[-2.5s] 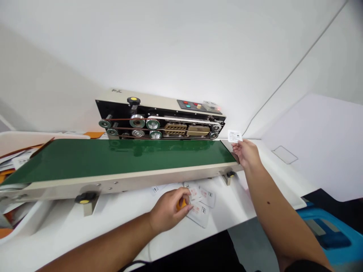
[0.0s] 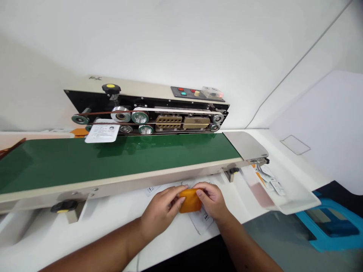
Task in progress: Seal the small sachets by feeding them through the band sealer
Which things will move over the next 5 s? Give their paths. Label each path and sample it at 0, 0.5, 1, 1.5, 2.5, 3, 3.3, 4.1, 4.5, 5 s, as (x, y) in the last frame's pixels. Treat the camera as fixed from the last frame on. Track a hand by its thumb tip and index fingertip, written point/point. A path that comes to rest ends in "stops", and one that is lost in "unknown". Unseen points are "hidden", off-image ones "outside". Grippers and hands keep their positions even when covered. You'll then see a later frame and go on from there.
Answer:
orange sachet: (189, 200) (188, 193) (189, 188) (198, 182) (233, 135) (222, 129) (213, 128) stops
white printed sachet: (201, 220) (201, 220) (201, 220) (201, 220) (201, 220) (201, 220) (201, 220) (202, 245) (188, 195) (189, 199)
left hand: (182, 198)/(187, 189) (179, 194)/(183, 184) (178, 190)/(176, 188) (181, 197)/(179, 183) (183, 201)/(186, 193) (184, 204)/(188, 198) (185, 206)/(188, 203) (196, 249)/(203, 246) (177, 195)/(179, 197) (184, 196)/(182, 195)
right hand: (196, 191)/(193, 191) (193, 191)/(191, 189) (196, 189)/(198, 183) (206, 180)/(208, 178) (240, 137)/(242, 135) (227, 130)/(227, 129) (227, 131)/(229, 128) (203, 183)/(197, 182) (195, 206)/(188, 197) (188, 194)/(188, 193)

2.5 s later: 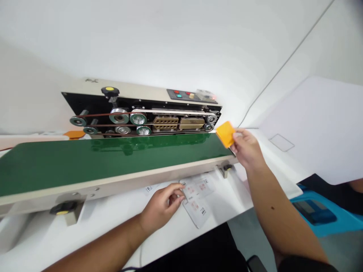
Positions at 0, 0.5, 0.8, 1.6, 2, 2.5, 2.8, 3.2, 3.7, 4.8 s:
orange sachet: (226, 134) (215, 129) (207, 129) (207, 129) (207, 129) (207, 129) (207, 129) (207, 129) (207, 129) hidden
white printed sachet: (197, 211) (197, 211) (197, 211) (200, 237) (186, 191) (187, 195) (191, 200) (226, 128) (206, 132) (206, 132)
left hand: (181, 197)/(184, 190) (182, 200)/(186, 195) (183, 202)/(186, 200) (195, 241)/(201, 238) (175, 193)/(177, 194) (182, 193)/(180, 192) (181, 193)/(176, 191) (183, 199)/(180, 192) (187, 216)/(191, 198) (178, 195)/(183, 184)
right hand: (232, 136)/(234, 135) (220, 130)/(221, 129) (220, 131)/(222, 128) (199, 180)/(194, 179) (193, 201)/(186, 194) (186, 191)/(186, 190) (195, 196)/(193, 198) (229, 126)/(229, 130) (227, 146)/(226, 139) (189, 191)/(186, 188)

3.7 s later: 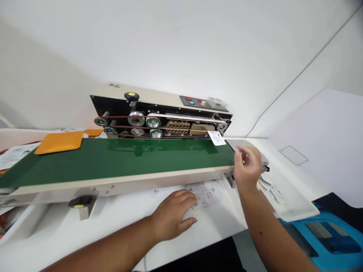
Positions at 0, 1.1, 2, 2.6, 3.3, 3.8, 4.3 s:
white printed sachet: (197, 196) (195, 194) (195, 193) (210, 183) (227, 138) (220, 137) (220, 137)
left hand: (194, 222)/(198, 204) (186, 200)/(192, 189) (184, 197)/(184, 189) (192, 209)/(193, 200) (191, 212)/(194, 206) (192, 212)/(194, 211) (193, 211)/(195, 213)
right hand: (238, 153)/(237, 147) (197, 197)/(194, 193) (203, 188)/(202, 185) (214, 178)/(212, 178) (230, 139)/(230, 139) (238, 139)/(239, 134) (201, 208)/(203, 184)

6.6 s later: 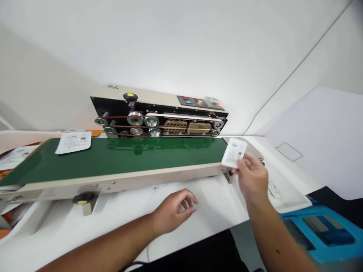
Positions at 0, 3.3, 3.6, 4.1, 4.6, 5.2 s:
white printed sachet: (234, 153) (79, 143) (79, 143) (79, 143) hidden hidden
white printed sachet: hidden (159, 214) (164, 214) (192, 199) (208, 187) (202, 190)
white printed sachet: hidden hidden hidden hidden (188, 189) (196, 204)
white printed sachet: hidden hidden hidden hidden (192, 198) (201, 213)
left hand: (193, 210)/(194, 204) outside outside (189, 203)/(188, 185) (190, 194)/(189, 192) (198, 206)/(200, 205)
right hand: (236, 160)/(237, 154) (162, 228)/(159, 200) (168, 218)/(161, 202) (198, 197)/(194, 192) (218, 182)/(217, 173) (207, 181)/(209, 175)

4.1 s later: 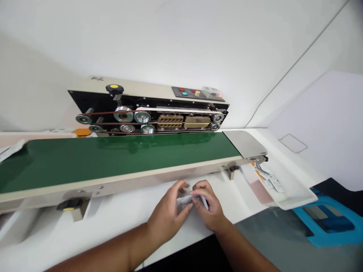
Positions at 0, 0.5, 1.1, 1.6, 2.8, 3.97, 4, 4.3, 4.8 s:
white printed sachet: (190, 200) (207, 187) (200, 190) (237, 142) (137, 133) stops
white printed sachet: hidden (186, 189) (194, 206) (188, 195) (186, 196) (232, 128) (230, 127) (220, 129) (200, 132)
white printed sachet: hidden (190, 198) (199, 216) (193, 202) (196, 202) (182, 187) (183, 187) (183, 187) (193, 198)
left hand: (187, 204)/(186, 185) (188, 194)/(187, 191) (196, 209)/(199, 206) (190, 198)/(190, 191) (189, 197)/(191, 193) (184, 191)/(189, 196) (184, 191)/(189, 195) (184, 190)/(189, 195) (190, 205)/(187, 182)
right hand: (197, 198)/(192, 193) (217, 181)/(217, 171) (205, 181)/(208, 173) (241, 137)/(239, 140) (208, 186)/(204, 171) (236, 130)/(239, 128) (234, 129)/(238, 128) (221, 132)/(225, 132) (217, 167)/(216, 158)

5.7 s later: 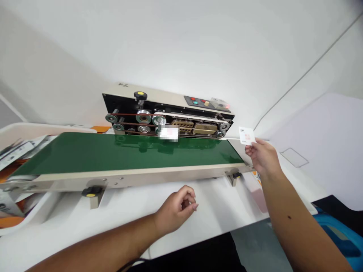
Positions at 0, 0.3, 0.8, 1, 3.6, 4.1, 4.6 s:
white printed sachet: (247, 136) (225, 137) (231, 136) (236, 138) (115, 128) stops
white plastic tray of sachets: (286, 195) (286, 195) (286, 195) (286, 195) (265, 191) stops
left hand: (197, 205)/(193, 201) (196, 209)/(194, 205) (196, 209)/(194, 209) (195, 210)/(194, 212) stops
right hand: (248, 142)/(249, 140) (230, 143)/(230, 141) (236, 141)/(236, 138) (240, 141)/(243, 142) (251, 169)/(254, 167) unknown

